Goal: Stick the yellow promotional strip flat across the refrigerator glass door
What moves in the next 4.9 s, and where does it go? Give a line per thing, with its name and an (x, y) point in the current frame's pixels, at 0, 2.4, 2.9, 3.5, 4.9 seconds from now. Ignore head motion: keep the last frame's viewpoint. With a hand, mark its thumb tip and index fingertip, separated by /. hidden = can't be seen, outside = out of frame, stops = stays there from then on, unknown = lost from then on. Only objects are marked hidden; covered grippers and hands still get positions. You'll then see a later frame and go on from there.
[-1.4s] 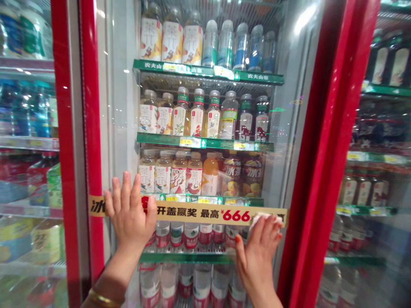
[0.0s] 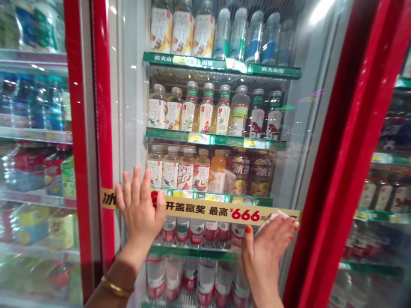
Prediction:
white wiping tissue: (277, 220) (263, 230) (274, 219) (267, 222) (188, 249)
right hand: (237, 227)/(270, 216) (240, 243)/(263, 224) (239, 238)/(261, 221) (232, 239)/(255, 223) (173, 285)/(172, 252)

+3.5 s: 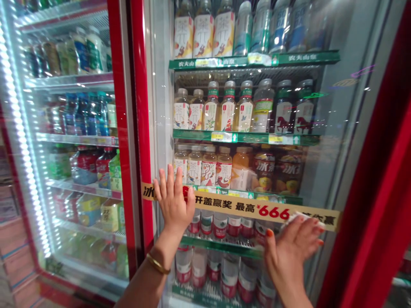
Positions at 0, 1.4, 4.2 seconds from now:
white wiping tissue: (302, 222) (217, 240) (169, 228)
left hand: (190, 187)/(180, 168) (184, 233)/(184, 212) (193, 232)/(173, 216)
right hand: (261, 236)/(288, 222) (205, 270)/(203, 241) (283, 253)/(294, 243)

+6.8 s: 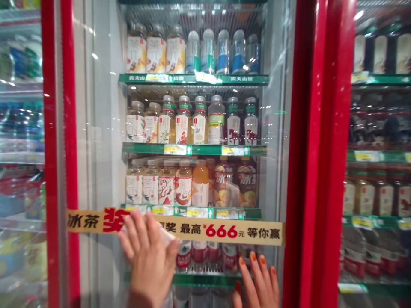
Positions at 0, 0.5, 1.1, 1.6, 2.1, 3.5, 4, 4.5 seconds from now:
white wiping tissue: (161, 237) (138, 235) (171, 246) (146, 248) (154, 253) (143, 247) (105, 233) (108, 202)
left hand: (171, 235)/(148, 214) (155, 235)/(118, 221) (193, 255)/(160, 218) (163, 247)/(131, 225) (168, 255)/(139, 232) (156, 242)/(136, 219) (133, 228)/(91, 207) (138, 203)/(99, 177)
right hand: (242, 276)/(240, 263) (236, 280)/(243, 264) (234, 284)/(242, 266) (226, 278)/(233, 259) (227, 279)/(234, 260) (227, 281)/(236, 264) unknown

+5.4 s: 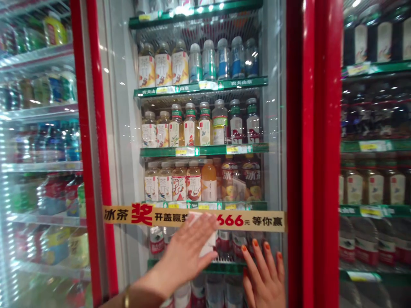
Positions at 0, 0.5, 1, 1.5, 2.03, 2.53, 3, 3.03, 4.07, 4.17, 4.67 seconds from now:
white wiping tissue: (204, 234) (214, 231) (178, 243) (159, 254) (147, 247) (150, 238) (134, 242) (134, 237) (201, 233) (195, 236) (234, 226)
left hand: (217, 252)/(221, 221) (229, 247)/(232, 218) (193, 250)/(187, 223) (178, 261)/(165, 229) (168, 249)/(150, 223) (163, 241)/(144, 220) (152, 239)/(129, 229) (152, 236)/(128, 226) (202, 264)/(189, 243) (185, 266)/(174, 244) (159, 249)/(147, 233)
right hand: (246, 268)/(245, 251) (245, 268)/(246, 251) (247, 273)/(247, 251) (249, 279)/(250, 250) (247, 281)/(249, 250) (247, 279)/(247, 251) (248, 268)/(245, 252) (248, 269)/(246, 252) outside/(191, 247) (186, 305)/(194, 244) (207, 253)/(217, 221)

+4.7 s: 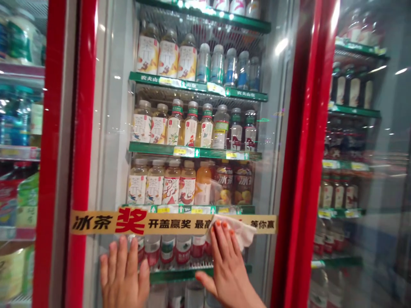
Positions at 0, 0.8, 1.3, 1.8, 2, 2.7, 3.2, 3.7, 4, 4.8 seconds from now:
white wiping tissue: (234, 231) (258, 186) (246, 173) (241, 185) (270, 136) (204, 166) (199, 159) (196, 190) (224, 125) (172, 153)
left hand: (144, 261)/(134, 244) (146, 260)/(135, 245) (194, 178)/(197, 153) (201, 175)/(202, 146) (201, 175)/(203, 146) (153, 167)/(148, 138) (153, 168)/(146, 138) (150, 180)/(141, 151) (143, 196)/(126, 169) (130, 199)/(114, 173)
right hand: (203, 260)/(218, 227) (222, 220)/(241, 184) (223, 202)/(238, 165) (227, 206)/(230, 168) (245, 163)/(265, 131) (203, 191)/(195, 148) (197, 182)/(189, 142) (186, 225)/(170, 181) (191, 155)/(205, 116) (146, 189)/(150, 149)

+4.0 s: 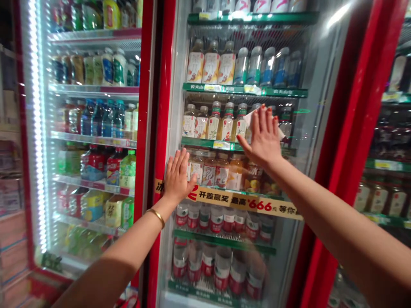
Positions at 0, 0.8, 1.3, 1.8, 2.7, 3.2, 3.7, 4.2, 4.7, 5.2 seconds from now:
white wiping tissue: (262, 124) (219, 146) (226, 131) (206, 145) (249, 158) (290, 154) (294, 171) (281, 181) (272, 216) (263, 250)
left hand: (196, 175)/(189, 155) (187, 177)/(182, 157) (195, 179)/(181, 159) (196, 180)/(181, 160) (195, 179)/(182, 159) (194, 179)/(183, 159) (202, 175)/(205, 157) (201, 175)/(204, 158) (200, 177)/(203, 160) (197, 210)/(195, 192)
right hand: (233, 147)/(245, 117) (202, 169)/(202, 142) (196, 157)/(201, 127) (189, 175)/(190, 140) (220, 163)/(224, 142) (253, 161)/(266, 140) (261, 184)/(273, 163) (251, 194)/(261, 173) (245, 226)/(252, 207) (237, 255)/(252, 240)

